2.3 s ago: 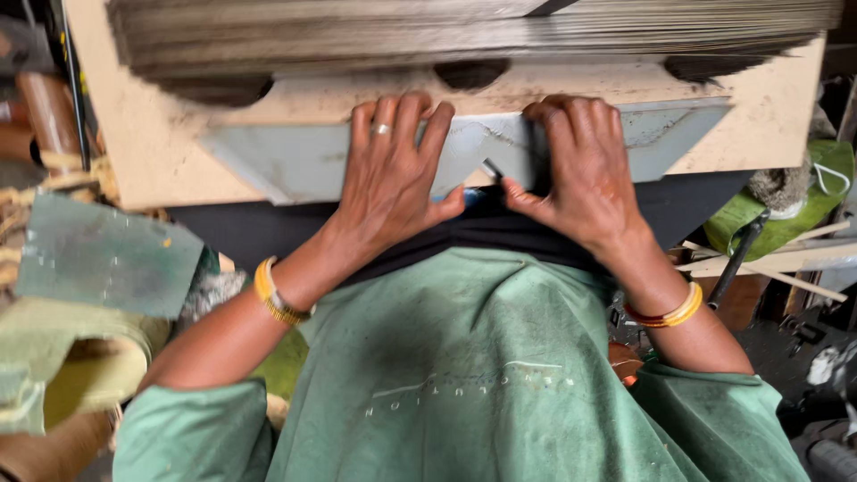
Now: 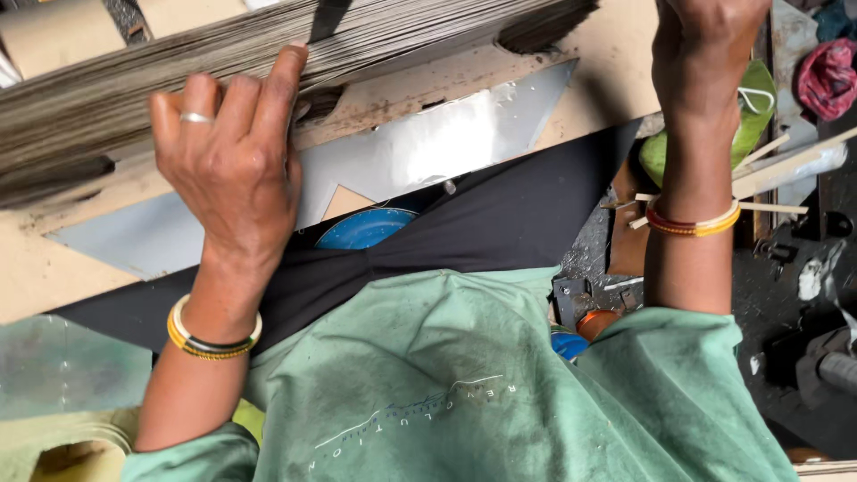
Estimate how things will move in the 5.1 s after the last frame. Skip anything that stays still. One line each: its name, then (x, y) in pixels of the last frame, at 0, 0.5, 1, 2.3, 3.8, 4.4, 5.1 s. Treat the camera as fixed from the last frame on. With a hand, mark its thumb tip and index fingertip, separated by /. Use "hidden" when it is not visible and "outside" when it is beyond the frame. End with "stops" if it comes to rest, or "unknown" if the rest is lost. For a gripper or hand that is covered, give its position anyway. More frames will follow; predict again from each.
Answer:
notched grey steel sheet: (402, 64) (310, 75) (278, 75) (274, 149) hidden hidden hidden
left hand: (258, 105)/(291, 50) (219, 82)/(229, 68) (205, 89)/(206, 71) (119, 190)/(108, 195) (346, 213)/(293, 146) (345, 205)/(300, 147) (353, 215)/(296, 145)

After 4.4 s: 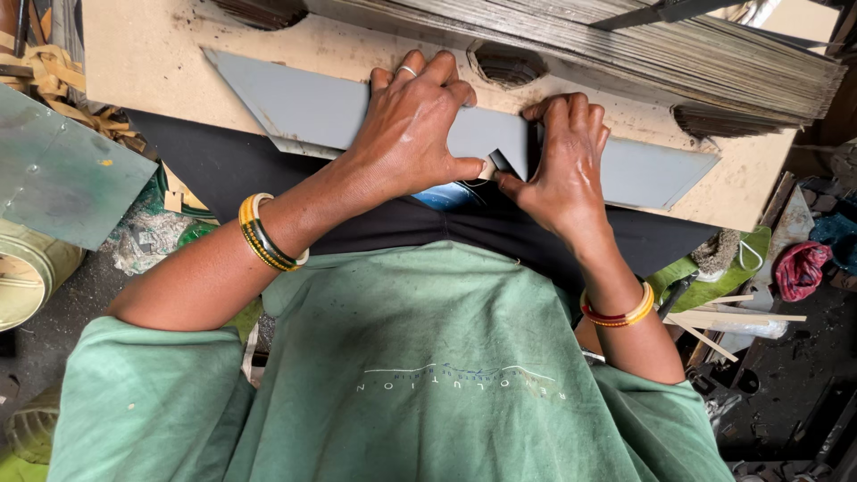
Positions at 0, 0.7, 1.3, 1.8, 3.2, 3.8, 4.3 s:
notched grey steel sheet: (487, 134) (492, 135) (489, 136) (491, 132) (491, 153) (496, 163) (483, 136)
left hand: (470, 171)/(462, 103) (466, 183)/(469, 102) (470, 171)/(458, 106) (473, 161)/(464, 101) (460, 187)/(469, 110) (439, 188)/(450, 116) (436, 168)/(444, 93)
right hand: (499, 181)/(533, 116) (502, 180)/(534, 121) (508, 178)/(531, 120) (504, 171)/(531, 115) (696, 180)/(737, 164) (749, 221)/(732, 196) (718, 201)/(707, 183)

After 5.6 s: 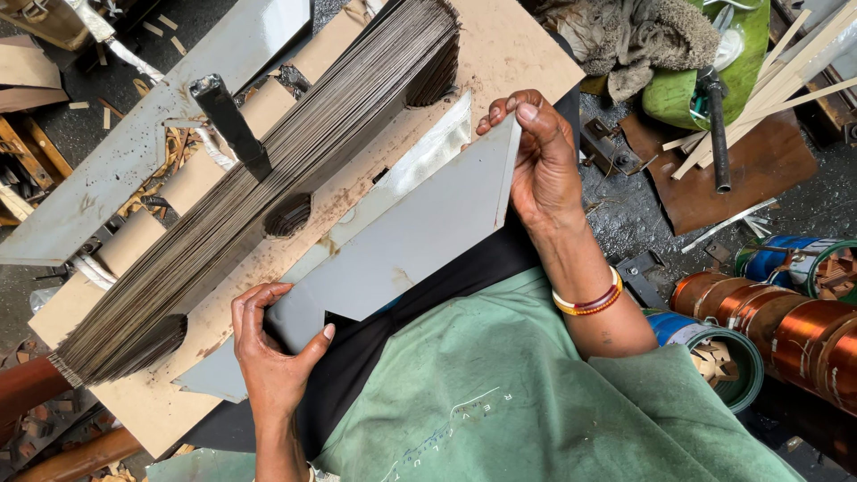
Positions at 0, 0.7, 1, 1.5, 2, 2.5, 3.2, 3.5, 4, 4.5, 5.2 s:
notched grey steel sheet: (321, 287) (326, 284) (333, 274) (330, 273) (327, 269) (328, 266) (319, 276) (324, 268) (228, 266) (216, 250) (271, 212)
left hand: (329, 328)/(288, 291) (339, 321)/(289, 285) (353, 306)/(295, 272) (349, 301)/(290, 265) (357, 294)/(290, 259) (347, 297)/(288, 261) (324, 285)/(286, 267) (288, 306)/(273, 281) (59, 393)/(51, 406) (76, 391)/(50, 398) (222, 271)/(182, 254)
right hand: (527, 110)/(512, 111) (502, 119)/(506, 120) (504, 108)/(529, 104) (402, 233)/(390, 165) (360, 286)/(327, 232) (362, 286)/(327, 230) (364, 259)/(368, 225) (392, 222)/(401, 201) (331, 208)/(344, 197) (318, 199)/(320, 183) (317, 182)/(306, 164)

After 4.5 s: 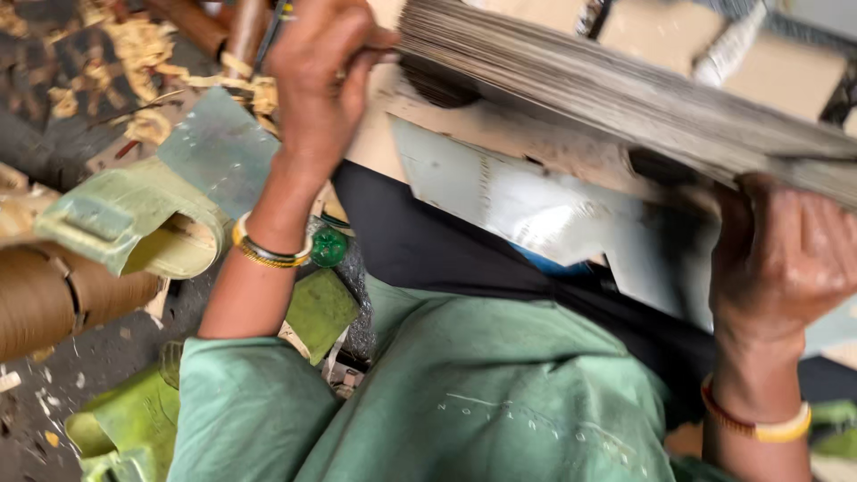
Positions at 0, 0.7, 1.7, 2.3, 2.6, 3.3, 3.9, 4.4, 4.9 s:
dark-handled knife: outside outside outside outside outside (795, 302) (817, 309) outside outside
notched grey steel sheet: (643, 145) (680, 163) hidden hidden hidden hidden hidden hidden hidden
left hand: (383, 54)/(379, 41) (611, 158)/(645, 122) (571, 130)/(669, 58) (676, 155)/(677, 155) (661, 152)/(688, 152) (670, 146)/(694, 150) (680, 158)/(680, 165) (688, 157)/(677, 166) (599, 131)/(678, 54)
right hand: (728, 214)/(745, 206) (755, 207)/(794, 198) (791, 220)/outside outside outside (772, 288)/(776, 280) (787, 293)/(777, 299) (841, 344)/outside outside

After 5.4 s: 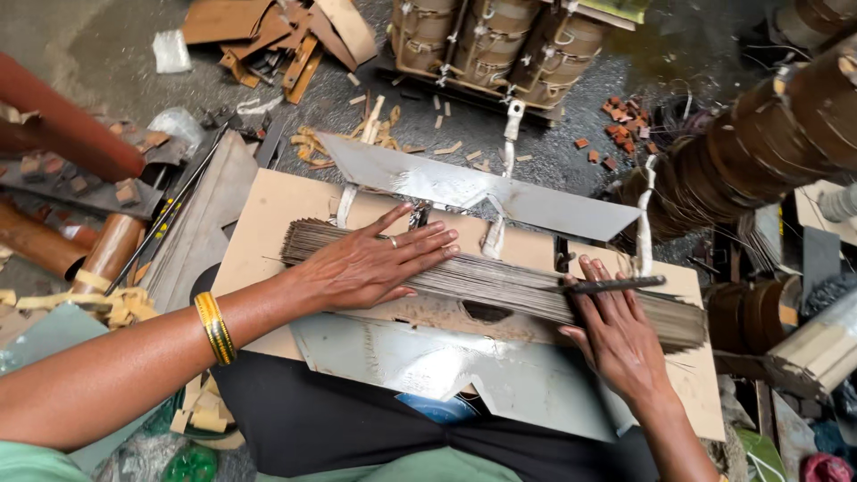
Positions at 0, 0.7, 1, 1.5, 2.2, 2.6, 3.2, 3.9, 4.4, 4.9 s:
notched stained steel sheet: (469, 367) (469, 367) (469, 367) (480, 372) (480, 362) (484, 359) (495, 369) (515, 383) (546, 364) (542, 362)
left hand: (415, 296)/(450, 250) (422, 294)/(472, 279) (422, 298)/(474, 285) (471, 416)/(470, 339) (459, 397)/(463, 339) (462, 392)/(467, 337) (471, 408)/(478, 342) (481, 362)/(502, 356) (507, 367)/(525, 354) (507, 372)/(528, 353)
right hand: (558, 330)/(575, 280) (567, 344)/(595, 298) (577, 343)/(607, 289) (613, 368)/(631, 340) (493, 403)/(513, 347) (503, 407)/(518, 350) (506, 413)/(532, 355) (583, 403)/(576, 369) unknown

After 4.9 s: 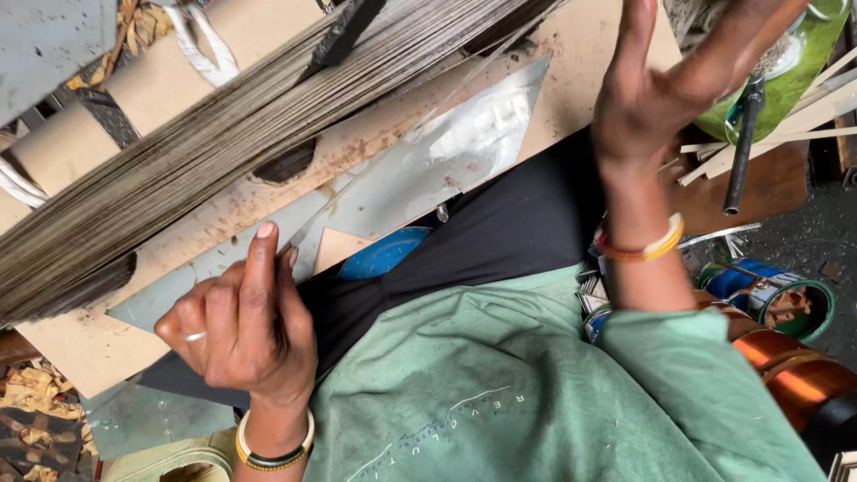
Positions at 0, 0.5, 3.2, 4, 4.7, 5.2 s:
dark-handled knife: (344, 32) (344, 32) (344, 32) (344, 32) (159, 32) (250, 11)
notched stained steel sheet: (328, 198) (351, 154) (290, 136) (243, 161) hidden hidden
left hand: (279, 254)/(262, 230) (266, 304)/(223, 285) (223, 168)/(222, 167) (126, 237)/(104, 245) (130, 233)/(106, 243) (103, 253)/(83, 262)
right hand: outside (480, 80)/(495, 55) outside (452, 74)/(398, 9) (172, 22)/outside (395, 99)/(301, 75)

